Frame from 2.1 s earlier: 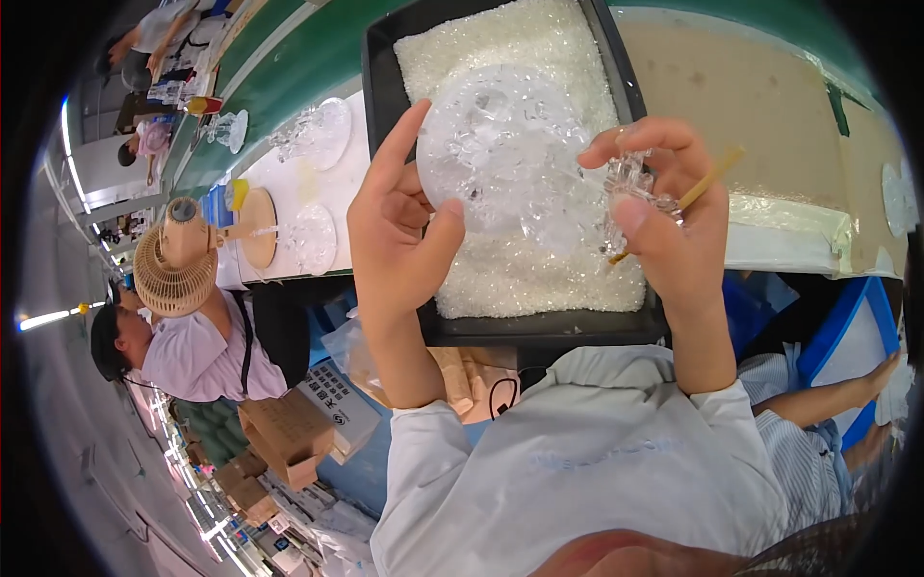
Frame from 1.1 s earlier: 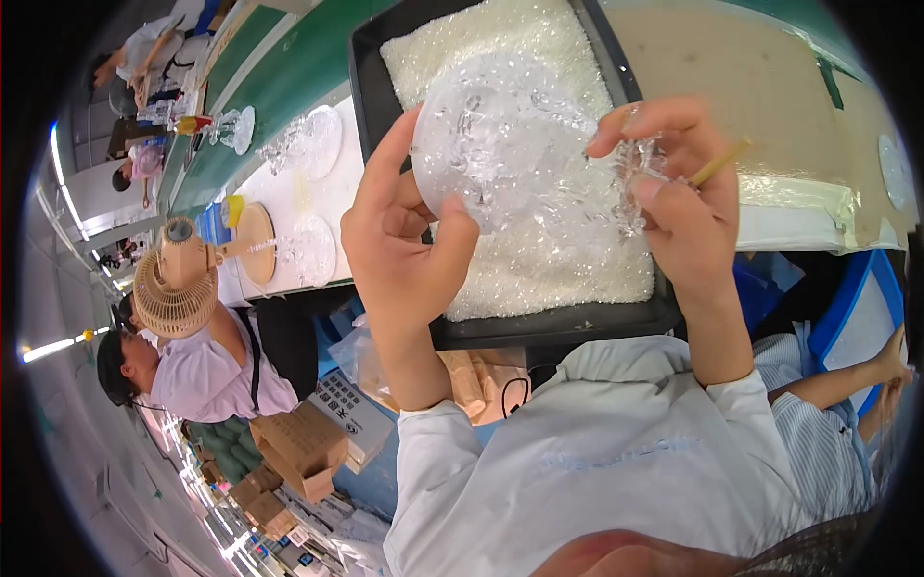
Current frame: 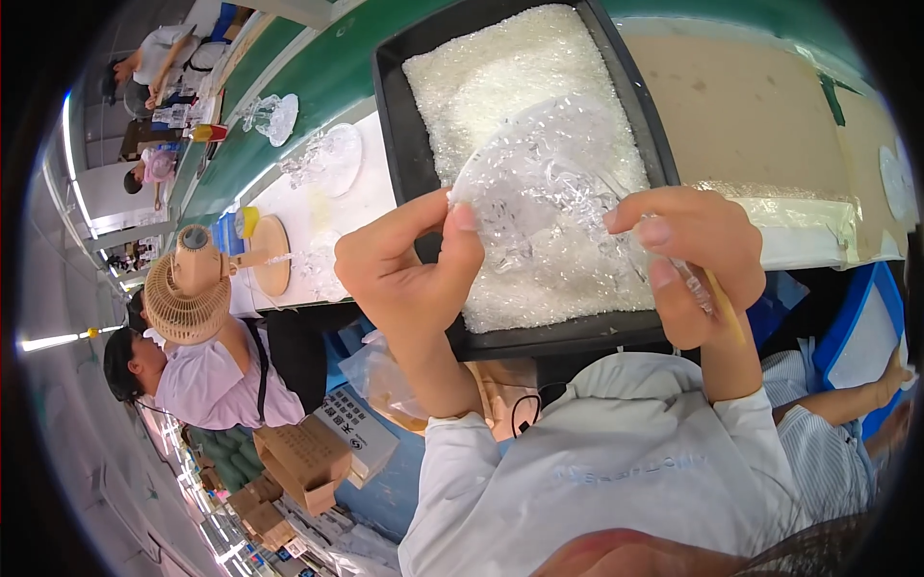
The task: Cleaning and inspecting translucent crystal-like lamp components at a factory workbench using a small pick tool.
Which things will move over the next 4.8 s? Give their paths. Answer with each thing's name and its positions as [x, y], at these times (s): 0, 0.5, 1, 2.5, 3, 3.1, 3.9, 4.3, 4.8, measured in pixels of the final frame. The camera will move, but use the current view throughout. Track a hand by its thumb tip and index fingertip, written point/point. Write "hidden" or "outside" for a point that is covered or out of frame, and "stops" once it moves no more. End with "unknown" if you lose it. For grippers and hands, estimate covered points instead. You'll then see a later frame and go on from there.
clear crystal cross ornament on round base: [556, 195] [552, 209] [543, 219] [547, 218] [548, 225] [550, 235] [565, 239] [704, 182] [728, 174]
clear crystal cross ornament on round base: [274, 118] [274, 118] [274, 118] [274, 118] [274, 118] [274, 118] [274, 118] outside [492, 57]
thin wooden-handled brush: [722, 303] [685, 291] [657, 298] [686, 307] [667, 298] [670, 304] [672, 269] [799, 300] [689, 100]
left hand: [459, 214]/[442, 195] [488, 218]/[463, 184] [477, 212]/[462, 174] [448, 228]/[408, 188] [495, 213]/[479, 187] [494, 215]/[480, 189] [428, 75]/[424, 84] outside [463, 13]/[439, 0]
right hand: [663, 257]/[647, 231] [613, 285]/[606, 300] [611, 283]/[557, 301] [630, 275]/[620, 261] [609, 294]/[589, 291] [606, 289]/[592, 283] [613, 244]/[629, 236] [756, 197]/[772, 189] [753, 152]/[771, 148]

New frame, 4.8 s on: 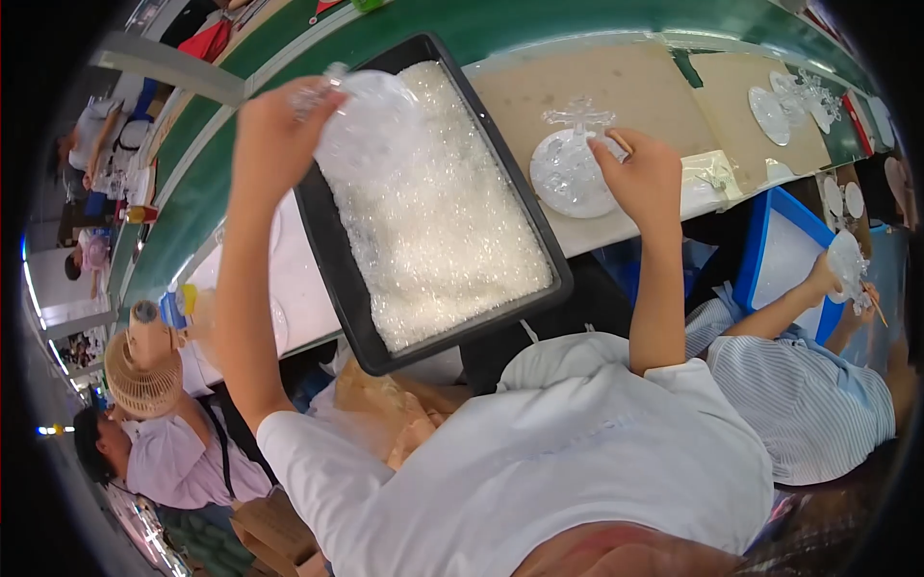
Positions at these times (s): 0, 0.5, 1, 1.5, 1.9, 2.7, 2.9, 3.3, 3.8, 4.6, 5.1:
clear crystal cross ornament on round base: [577, 164] [573, 188] stops
clear crystal cross ornament on round base: [364, 123] [394, 162] [415, 134] [436, 136] [430, 165] [444, 170] [435, 182] [445, 174] [392, 172] [368, 178] [349, 180]
thin wooden-handled brush: [497, 117] [376, 54] [405, 81] [412, 77] [417, 103] [407, 118] [404, 140] [415, 112] [456, 115] [467, 135] [448, 129]
left hand: [341, 89]/[324, 80] [408, 224]/[363, 167] [430, 239]/[396, 194] [433, 254]/[376, 200] [420, 249]/[371, 213] [427, 224]/[383, 190] [442, 252]/[398, 209] [456, 226]/[415, 190] [357, 173]/[363, 157] [303, 150]/[340, 120] [280, 157]/[319, 117]
right hand: [601, 139]/[621, 131] [395, 100]/[382, 61] [402, 109]/[395, 84] [407, 100]/[405, 80] [422, 131]/[400, 105] [403, 139]/[415, 119] [437, 160]/[382, 152] [427, 147]/[418, 125] [432, 133]/[441, 113] [421, 153]/[420, 139] [406, 155]/[400, 137]

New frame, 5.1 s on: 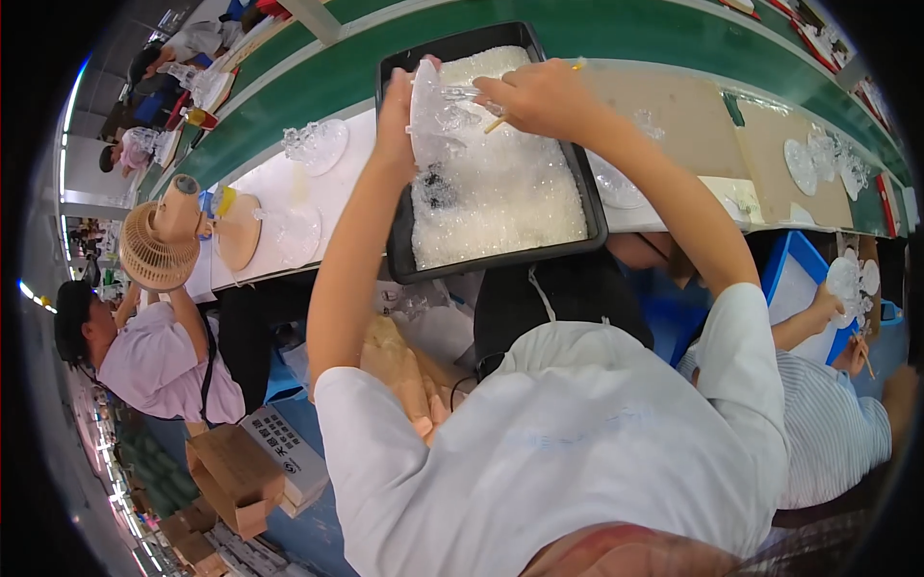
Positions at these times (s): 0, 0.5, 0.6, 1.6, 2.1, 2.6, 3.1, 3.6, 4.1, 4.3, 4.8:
clear crystal cross ornament on round base: [618, 179] [618, 179] [618, 179] [618, 179] [618, 179] [639, 154] [491, 114] [482, 129] [494, 139] stops
clear crystal cross ornament on round base: [442, 110] [438, 113] [449, 105] [451, 78] [720, 129] [696, 123] stops
thin wooden-handled brush: [531, 98] [529, 98] [541, 90] [544, 53] [617, 84] [667, 114] [604, 158] [589, 151] [603, 138] [600, 133] [590, 136]
left hand: [388, 77]/[426, 62] [373, 75]/[408, 59] [379, 72]/[408, 54] [373, 69]/[398, 52] [488, 133]/[496, 135] [487, 157]/[495, 151] [454, 138]/[440, 88] [455, 147]/[437, 105] [445, 151]/[442, 101] [443, 163]/[452, 100] [453, 174]/[448, 102]
right hand: [492, 109]/[491, 92] [486, 102]/[492, 88] [483, 97]/[496, 85] [519, 46]/[543, 36] [740, 110]/[746, 111] [651, 130]/[660, 118] [529, 123]/[541, 104] [518, 140]/[526, 113] [536, 115]/[548, 100] [545, 102]/[552, 92] [534, 105]/[546, 85]

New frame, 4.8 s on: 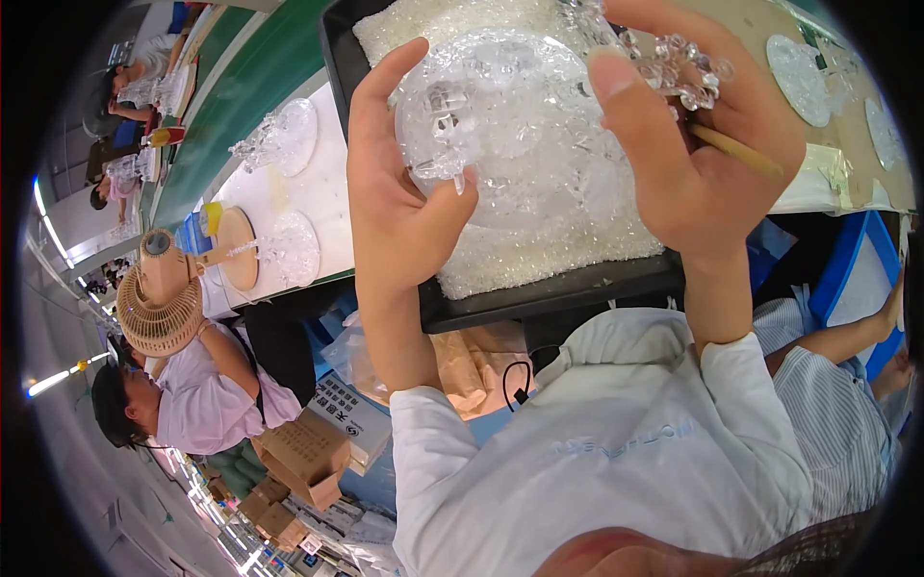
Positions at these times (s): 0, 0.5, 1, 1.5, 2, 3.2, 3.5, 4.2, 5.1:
clear crystal cross ornament on round base: [520, 121] [520, 114] [524, 110] [523, 102] [521, 101] [527, 117] [503, 104] [497, 105] [492, 104]
thin wooden-handled brush: [725, 144] [748, 167] [747, 264] [762, 250] [736, 67] [742, 95] [714, 113] [710, 148] [697, 163]
left hand: [462, 175]/[425, 55] [487, 208]/[425, 56] [489, 205]/[399, 55] [480, 204]/[348, 63] [487, 187]/[370, 40] [441, 171]/[392, 55] [465, 168]/[383, 47] [444, 161]/[367, 48] [451, 172]/[363, 52]
right hand: [606, 63]/[620, 15] [633, 53]/outside [653, 121]/[682, 57] [672, 117]/[687, 34] [732, 38]/outside [637, 17]/outside [584, 34]/[625, 18] [572, 78]/[625, 34] [567, 94]/[623, 33]

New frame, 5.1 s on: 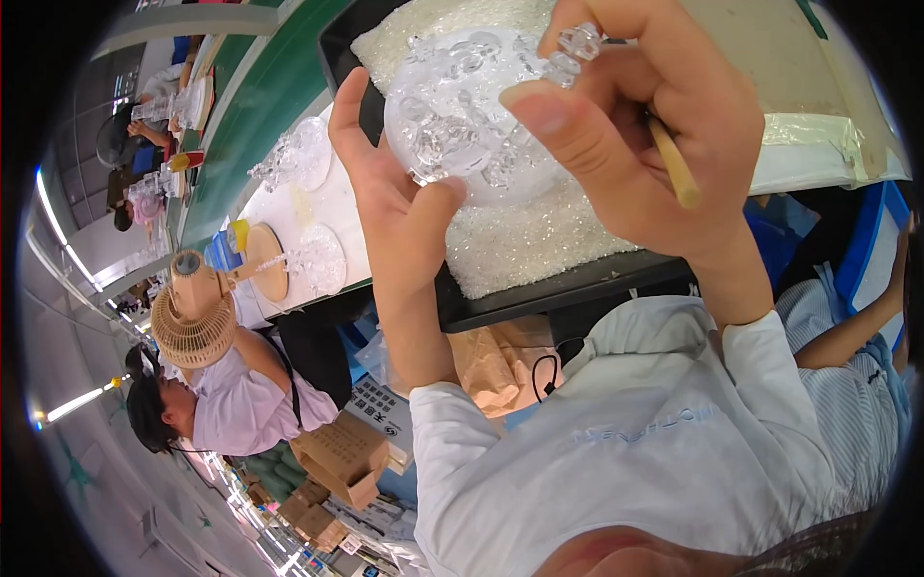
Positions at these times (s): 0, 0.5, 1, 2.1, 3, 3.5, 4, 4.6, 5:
clear crystal cross ornament on round base: [484, 113] [490, 112] [651, 11] [765, 65] stops
clear crystal cross ornament on round base: [297, 156] [297, 156] [297, 156] [297, 155] [463, 67] [436, 83] [457, 87] [493, 97] [477, 88]
thin wooden-handled brush: [667, 153] [680, 157] hidden hidden [615, 81] [635, 135] [676, 185] [703, 177] [658, 176]
left hand: [452, 181]/[357, 76] [446, 175]/[364, 73] [473, 137]/[445, 61] [515, 62]/[517, 48] [401, 130]/[387, 70] [398, 138]/[348, 115] [401, 169]/[327, 122] [443, 167]/[365, 91] [433, 161]/[353, 99]
right hand: [526, 105]/[577, 33] [535, 108]/[583, 40] [803, 14]/[797, 21] [292, 138]/[259, 128] [586, 78]/[542, 39] [584, 120]/[540, 43] [583, 144]/[546, 67] [610, 101]/[589, 71] [582, 97]/[569, 81]

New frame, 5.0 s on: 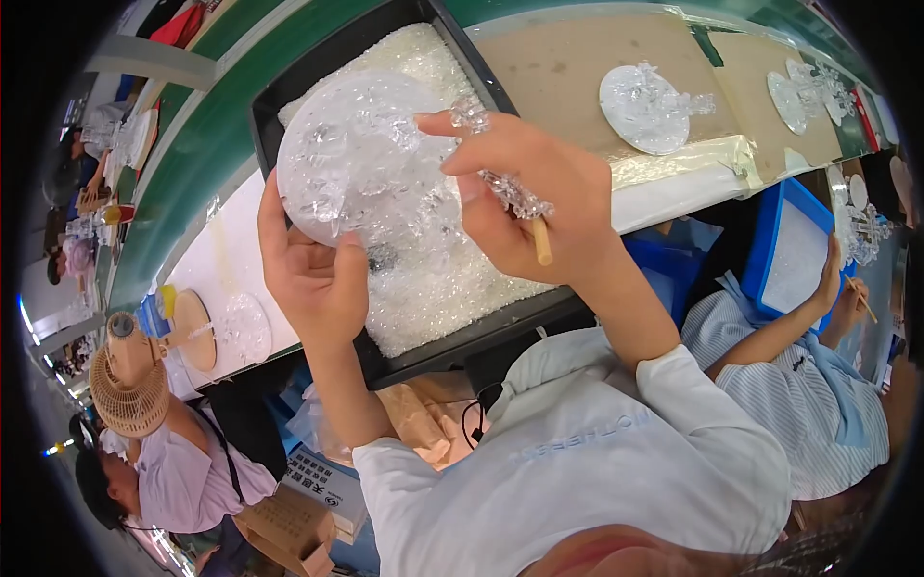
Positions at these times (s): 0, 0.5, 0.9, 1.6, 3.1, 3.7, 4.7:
clear crystal cross ornament on round base: [387, 164] [384, 170] [370, 177] [362, 176] [375, 204] [378, 201] [391, 222]
thin wooden-handled brush: [539, 231] [556, 230] [523, 302] [558, 257] [519, 287] [515, 286] [576, 207]
left hand: [349, 233]/[281, 173] [361, 233]/[297, 167] [359, 219]/[296, 171] [329, 224]/[324, 188] [342, 225]/[330, 192] [339, 228]/[328, 186] [347, 241]/[320, 156]
right hand: [473, 171]/[461, 161] [485, 175]/[468, 165] [474, 216]/[457, 217] [482, 180]/[466, 176] [469, 221]/[431, 205] [471, 227]/[435, 204] [489, 157]/[492, 120]

